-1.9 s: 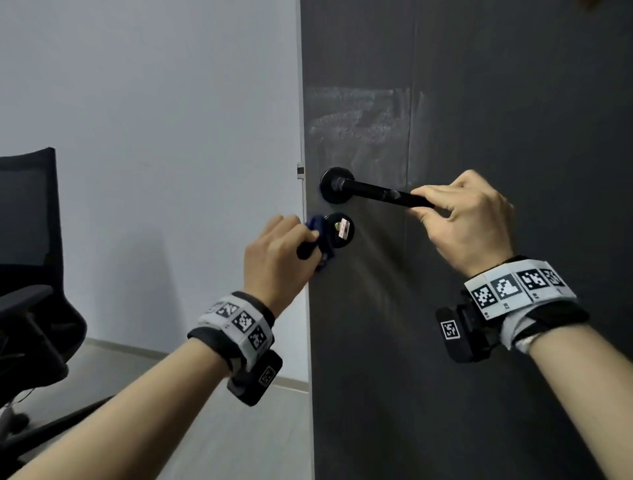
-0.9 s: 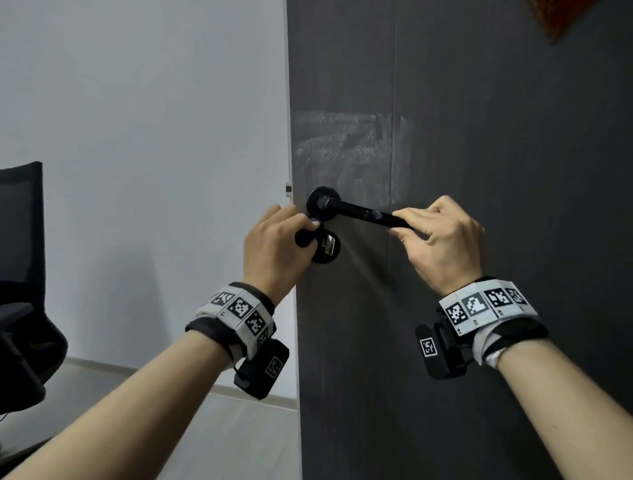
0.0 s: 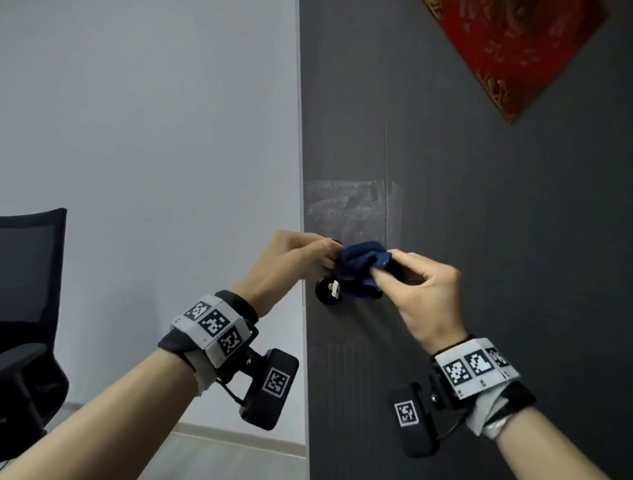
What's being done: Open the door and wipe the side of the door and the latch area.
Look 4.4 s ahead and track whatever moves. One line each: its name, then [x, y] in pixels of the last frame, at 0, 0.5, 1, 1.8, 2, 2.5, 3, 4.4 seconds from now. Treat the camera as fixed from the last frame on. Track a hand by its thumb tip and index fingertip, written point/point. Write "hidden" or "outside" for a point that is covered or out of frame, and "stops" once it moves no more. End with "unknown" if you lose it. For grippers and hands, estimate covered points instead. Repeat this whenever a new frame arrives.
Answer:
dark blue cloth: [362, 265] [333, 262] [356, 261] [316, 255] [356, 256] [324, 232] [329, 237] [312, 224]
gray door with black lever handle: [467, 238] [465, 245] [466, 258] [411, 238] [414, 227] [414, 193] [415, 194] [413, 201]
left hand: [328, 244]/[341, 253] [327, 276]/[315, 277] [326, 274]/[309, 279] [310, 277]/[309, 270] [309, 268]/[311, 264] [305, 256]/[307, 256] [306, 264]/[304, 264] [305, 265]/[301, 266]
right hand: [375, 268]/[377, 260] [343, 256]/[335, 242] [368, 256]/[364, 243] [322, 244]/[325, 246] [366, 239]/[364, 240] [331, 222]/[336, 223] [334, 233]/[338, 233] [312, 228]/[312, 217]

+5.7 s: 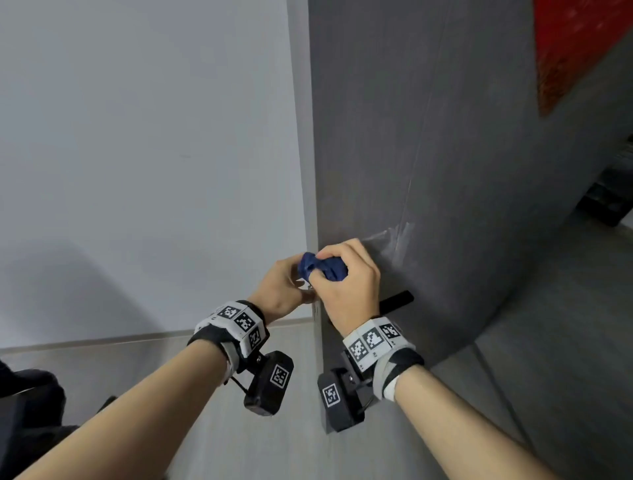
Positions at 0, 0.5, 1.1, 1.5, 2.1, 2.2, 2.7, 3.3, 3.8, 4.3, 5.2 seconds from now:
dark blue cloth: [321, 266] [333, 264] [410, 212] [388, 204] [379, 197] [385, 200] [387, 212] [378, 207] [344, 276] [362, 222] [337, 252]
gray door with black lever handle: [450, 198] [452, 202] [446, 183] [419, 179] [404, 225] [406, 235] [415, 234] [418, 231] [411, 230] [407, 230] [390, 237]
left hand: [313, 297]/[321, 277] [315, 292]/[324, 269] [336, 241]/[315, 233] [318, 212]/[303, 206] [299, 214]/[294, 221] [295, 225]/[302, 225] [300, 237]/[307, 230] [301, 241]/[308, 234] [300, 241]/[307, 234] [298, 237]/[301, 231] [302, 278]/[309, 262]
right hand: [317, 274]/[316, 263] [332, 268]/[331, 255] [411, 213]/[410, 202] [384, 206]/[377, 195] [382, 211]/[376, 191] [383, 221]/[377, 198] [378, 233]/[370, 213] [374, 229]/[370, 202] [356, 286]/[339, 274] [361, 241]/[351, 223] [333, 270]/[334, 247]

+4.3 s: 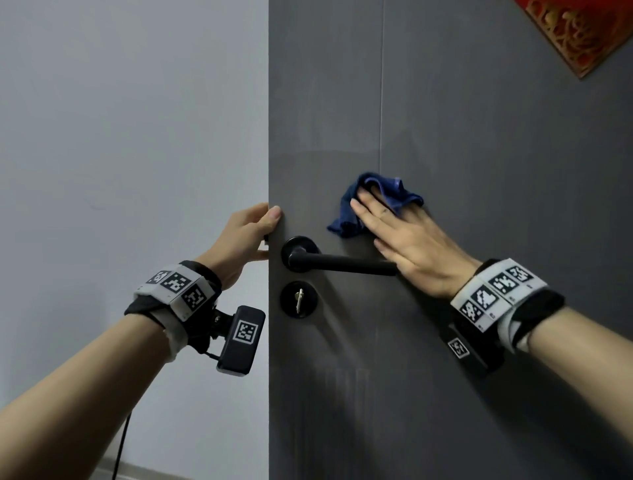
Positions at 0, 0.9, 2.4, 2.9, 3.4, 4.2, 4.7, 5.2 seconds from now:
dark blue cloth: [374, 201] [342, 275] [381, 299] [316, 360] [304, 348] [271, 351] [400, 279] [353, 210]
gray door with black lever handle: [455, 233] [429, 257] [425, 275] [413, 294] [403, 317] [418, 293] [437, 260] [430, 161]
left hand: [279, 208]/[291, 218] [283, 311]/[299, 286] [286, 324]/[293, 309] [288, 318]/[296, 309] [254, 367]/[282, 387] [255, 352]/[289, 386] [265, 268]/[293, 273] [267, 163]/[298, 167]
right hand: [376, 241]/[357, 201] [333, 308]/[339, 265] [381, 294]/[389, 294] [328, 359]/[325, 361] [315, 350]/[314, 353] [287, 353]/[286, 355] [404, 276]/[410, 279] [356, 215]/[362, 208]

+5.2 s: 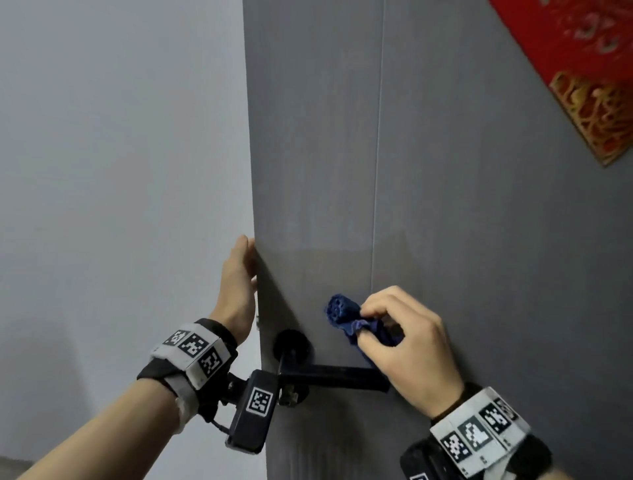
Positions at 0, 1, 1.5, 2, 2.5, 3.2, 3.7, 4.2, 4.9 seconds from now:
dark blue cloth: [356, 321] [399, 187] [219, 265] [364, 188] [329, 363] [331, 417] [568, 391] outside [470, 479]
gray door with black lever handle: [450, 247] [479, 120] [492, 95] [505, 129] [511, 120] [483, 210] [524, 256] [536, 300] [528, 302]
left hand: [243, 238]/[283, 241] [206, 134]/[265, 168] [188, 128]/[252, 164] [191, 139]/[248, 172] [205, 131]/[251, 155] [226, 189]/[262, 202] [232, 424]/[257, 365] outside outside
right hand: [360, 326]/[368, 323] [406, 189]/[412, 175] [252, 250]/[247, 269] [382, 181]/[383, 171] [347, 359]/[338, 366] [352, 416]/[341, 407] [571, 352]/[582, 360] outside [471, 464]/[465, 455]

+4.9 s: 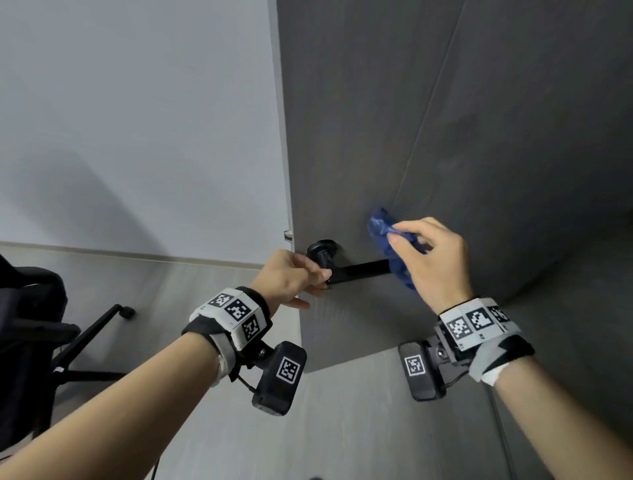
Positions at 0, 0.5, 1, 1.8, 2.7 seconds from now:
dark blue cloth: [392, 242] [326, 247] [305, 279] [320, 261] [378, 270]
gray door with black lever handle: [445, 168] [423, 157] [404, 164] [410, 172] [428, 183]
left hand: [328, 270]/[324, 276] [289, 245]/[309, 204] [288, 208]/[291, 187] [267, 234]/[299, 217] [278, 253]/[299, 252]
right hand: [394, 238]/[392, 235] [343, 252]/[334, 253] [312, 293]/[316, 293] [329, 258]/[325, 256] [379, 261]/[381, 261]

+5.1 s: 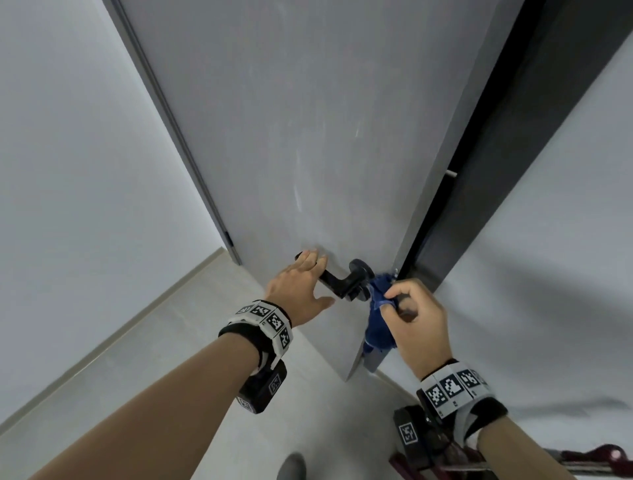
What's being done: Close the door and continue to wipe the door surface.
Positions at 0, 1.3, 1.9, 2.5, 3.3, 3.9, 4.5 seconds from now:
dark blue cloth: [380, 315] [409, 184] [395, 136] [308, 196] [323, 175] [354, 226] [311, 242]
gray door with black lever handle: [316, 158] [337, 88] [335, 107] [326, 142] stops
left hand: [333, 294]/[327, 249] [316, 190]/[330, 149] [276, 145]/[296, 93] [289, 152]/[305, 113] [293, 151]/[298, 119] [301, 194]/[303, 169] [300, 188]/[306, 158]
right hand: [383, 304]/[387, 302] [410, 205]/[415, 179] [399, 146]/[400, 130] [312, 203]/[309, 203] [309, 191]/[322, 182] [334, 234]/[359, 221] [310, 257]/[316, 238]

